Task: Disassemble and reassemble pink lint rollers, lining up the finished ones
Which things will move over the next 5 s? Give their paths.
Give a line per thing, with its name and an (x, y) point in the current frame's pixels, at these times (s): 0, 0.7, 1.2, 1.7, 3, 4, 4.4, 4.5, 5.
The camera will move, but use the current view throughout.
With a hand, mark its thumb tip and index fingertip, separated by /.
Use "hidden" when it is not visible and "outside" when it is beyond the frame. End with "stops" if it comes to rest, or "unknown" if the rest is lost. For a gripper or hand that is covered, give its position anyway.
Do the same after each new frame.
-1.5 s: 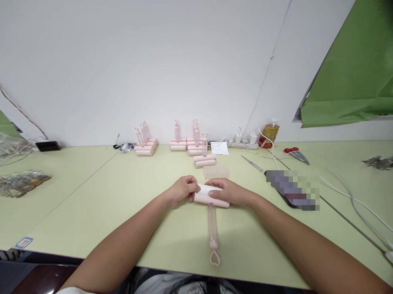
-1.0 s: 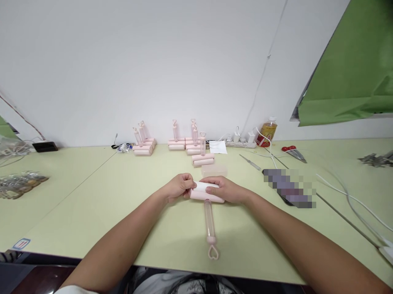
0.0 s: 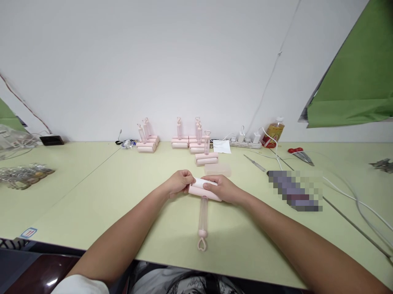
pink heart-loop handle cap: (202, 241) (214, 242) (209, 240) (206, 242) stops
white adhesive roll: (204, 183) (204, 183) (204, 177) (207, 174) (206, 174) (208, 172) (209, 171) (209, 172) (206, 173)
round pink roll end cap: hidden hidden hidden (194, 175) (192, 175) (187, 174) (185, 179) (185, 179) (186, 182)
left hand: (196, 182)/(190, 181) (194, 185)/(193, 179) (196, 176)/(193, 173) (196, 174)/(197, 170) (193, 178)/(195, 171) (188, 174)/(190, 172) (184, 184)/(190, 181) (184, 185)/(190, 181) (190, 173)/(192, 171)
right hand: (203, 184)/(197, 182) (208, 183)/(205, 178) (210, 179)/(209, 172) (217, 169)/(214, 167) (215, 170)/(213, 168) (218, 168)/(215, 167) (219, 167)/(217, 166) (219, 167)/(217, 166) (216, 170)/(214, 168)

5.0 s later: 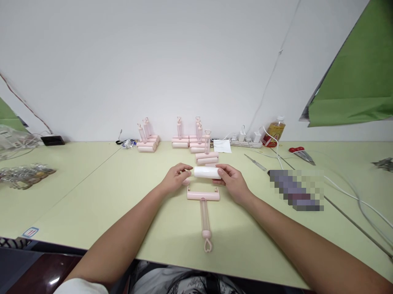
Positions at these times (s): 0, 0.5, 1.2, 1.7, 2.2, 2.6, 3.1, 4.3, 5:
pink lint roller head frame: (203, 196) (203, 196) (203, 196) (203, 196) (203, 196) (203, 196) (203, 196) (194, 202) (200, 189)
clear tube handle: (205, 216) (205, 216) (205, 216) (205, 216) (205, 216) (205, 216) (205, 216) (208, 217) (211, 192)
pink heart-loop handle cap: (208, 243) (208, 243) (208, 243) (208, 243) (208, 243) (208, 243) (208, 243) (227, 238) hidden
white adhesive roll: (206, 172) (203, 173) (200, 168) (184, 164) stops
round pink roll end cap: hidden (217, 178) (218, 179) (218, 178) (217, 178) (215, 179) (209, 180) hidden hidden
left hand: (190, 173)/(193, 171) (193, 172)/(192, 174) (191, 168)/(189, 171) (181, 163)/(183, 162) (181, 165)/(182, 156) (184, 177)/(180, 181) (190, 175)/(187, 183) (206, 190)/(202, 189) (203, 183)/(196, 189)
right hand: (217, 169)/(215, 168) (214, 175)/(210, 171) (217, 179)/(214, 169) (217, 178)/(211, 176) (218, 179)/(212, 177) (216, 179)/(211, 178) (218, 181)/(209, 181) (207, 195)/(207, 196) (211, 197)/(215, 196)

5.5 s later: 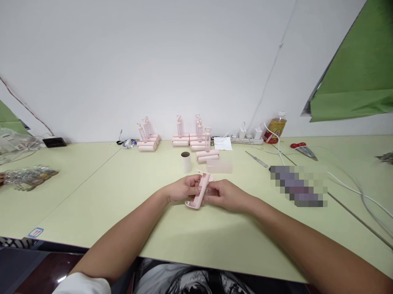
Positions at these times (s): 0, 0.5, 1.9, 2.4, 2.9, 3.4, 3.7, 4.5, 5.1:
pink lint roller head frame: (201, 190) (203, 189) (209, 196) (206, 193) (180, 162) (170, 174) (167, 179) (173, 177) (178, 180)
clear tube handle: (212, 192) (213, 190) hidden (224, 179) (209, 196) (199, 199) (199, 204) (200, 201) (211, 193)
round pink roll end cap: hidden hidden (193, 180) (193, 180) (193, 180) (193, 180) (190, 183) (193, 181) (209, 175)
left hand: (207, 189)/(207, 188) (210, 190)/(211, 186) (211, 195)/(215, 197) (208, 191)/(213, 192) (185, 159)/(184, 161) (171, 177)/(165, 178) (168, 182)/(164, 180) (194, 159)/(191, 143) (174, 182)/(172, 184)

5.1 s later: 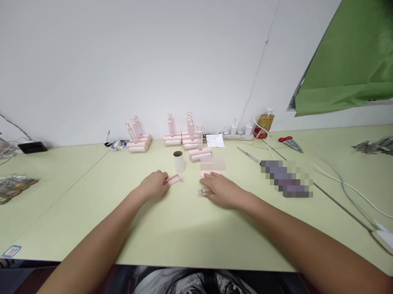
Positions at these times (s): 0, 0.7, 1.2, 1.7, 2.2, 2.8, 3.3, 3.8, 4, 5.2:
pink lint roller head frame: (172, 180) (187, 165) (212, 173) (216, 173) (213, 171) stops
clear tube handle: (206, 191) (210, 189) (203, 207) (208, 192) (207, 181) (199, 182) (204, 184) (212, 171) (216, 178) (235, 155)
pink heart-loop handle cap: hidden hidden hidden hidden hidden hidden hidden (197, 176) (195, 173) (213, 182)
left hand: (168, 182)/(166, 185) (186, 169)/(183, 173) (210, 173)/(207, 172) (208, 171)/(207, 175) (207, 186)/(212, 178) (197, 183)/(194, 183) (203, 187)/(202, 186) (198, 176)/(198, 178) (196, 173)/(197, 175) (185, 169)/(186, 162)
right hand: (206, 192)/(207, 191) (212, 191)/(207, 187) (205, 208)/(204, 201) (210, 195)/(213, 196) (207, 186)/(206, 184) (203, 177)/(214, 187) (203, 175)/(215, 196) (206, 174)/(220, 184) (212, 181)/(223, 187) (229, 156)/(235, 161)

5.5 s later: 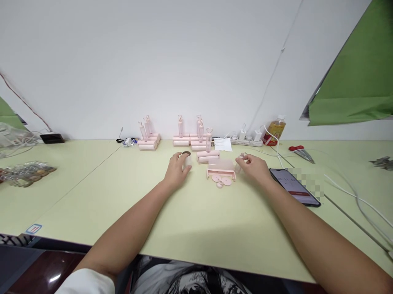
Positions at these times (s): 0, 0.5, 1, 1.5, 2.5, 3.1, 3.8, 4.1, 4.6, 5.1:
white adhesive roll: (187, 161) (193, 160) (270, 142) (241, 162) stops
pink lint roller with heart handle: (208, 154) (208, 154) (208, 154) (208, 154) (209, 154) (185, 171) (183, 176) (201, 174) (200, 181) (163, 157)
translucent roller cover: (209, 158) (209, 158) (209, 158) (209, 158) (209, 159) (187, 179) (189, 183) (210, 181) (210, 185) (217, 155)
white adhesive roll: hidden hidden hidden hidden hidden (187, 179) (188, 182) (210, 180) (209, 185) (171, 159)
left hand: (189, 166)/(188, 156) (196, 164)/(197, 162) (209, 180)/(211, 169) (207, 181)/(210, 176) (214, 146)/(209, 146) (189, 154)/(183, 161) (179, 156)/(180, 164) (187, 161)/(191, 164) (205, 178)/(207, 175) (159, 150)/(160, 155)
right hand: (237, 159)/(241, 163) (232, 162)/(232, 152) (258, 146)/(271, 136) (235, 165)/(240, 160) (240, 159)/(242, 151) (219, 180)/(222, 182) (226, 170)/(230, 174) (210, 180)/(203, 178) (205, 187)/(205, 175) (209, 155)/(211, 148)

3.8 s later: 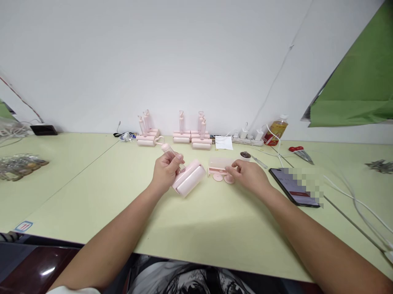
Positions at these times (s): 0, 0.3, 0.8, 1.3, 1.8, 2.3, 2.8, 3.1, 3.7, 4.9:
pink lint roller with heart handle: (185, 174) (204, 173) (203, 180) (164, 154) (168, 155) (209, 170) (211, 204) (211, 201) (208, 205) (204, 209)
translucent roller cover: (191, 181) (213, 180) (213, 184) (219, 153) (192, 162) stops
white adhesive roll: (190, 180) (212, 179) (212, 183) (172, 155) (175, 157) (217, 168) (210, 191) (210, 190) (206, 190) (208, 184)
left hand: (182, 153)/(181, 162) (190, 159)/(193, 161) (208, 176)/(210, 174) (160, 146)/(161, 151) (164, 147)/(165, 152) (203, 179)/(204, 167) (205, 189)/(198, 185) (203, 187)/(194, 185) (201, 194)/(192, 188) (193, 185)/(199, 180)
right hand: (227, 169)/(231, 173) (213, 179)/(205, 177) (208, 185)/(207, 174) (212, 153)/(214, 145) (194, 166)/(188, 156) (210, 163)/(207, 167) (206, 196)/(203, 194) (205, 193)/(202, 194) (203, 193)/(202, 192) (213, 180)/(207, 178)

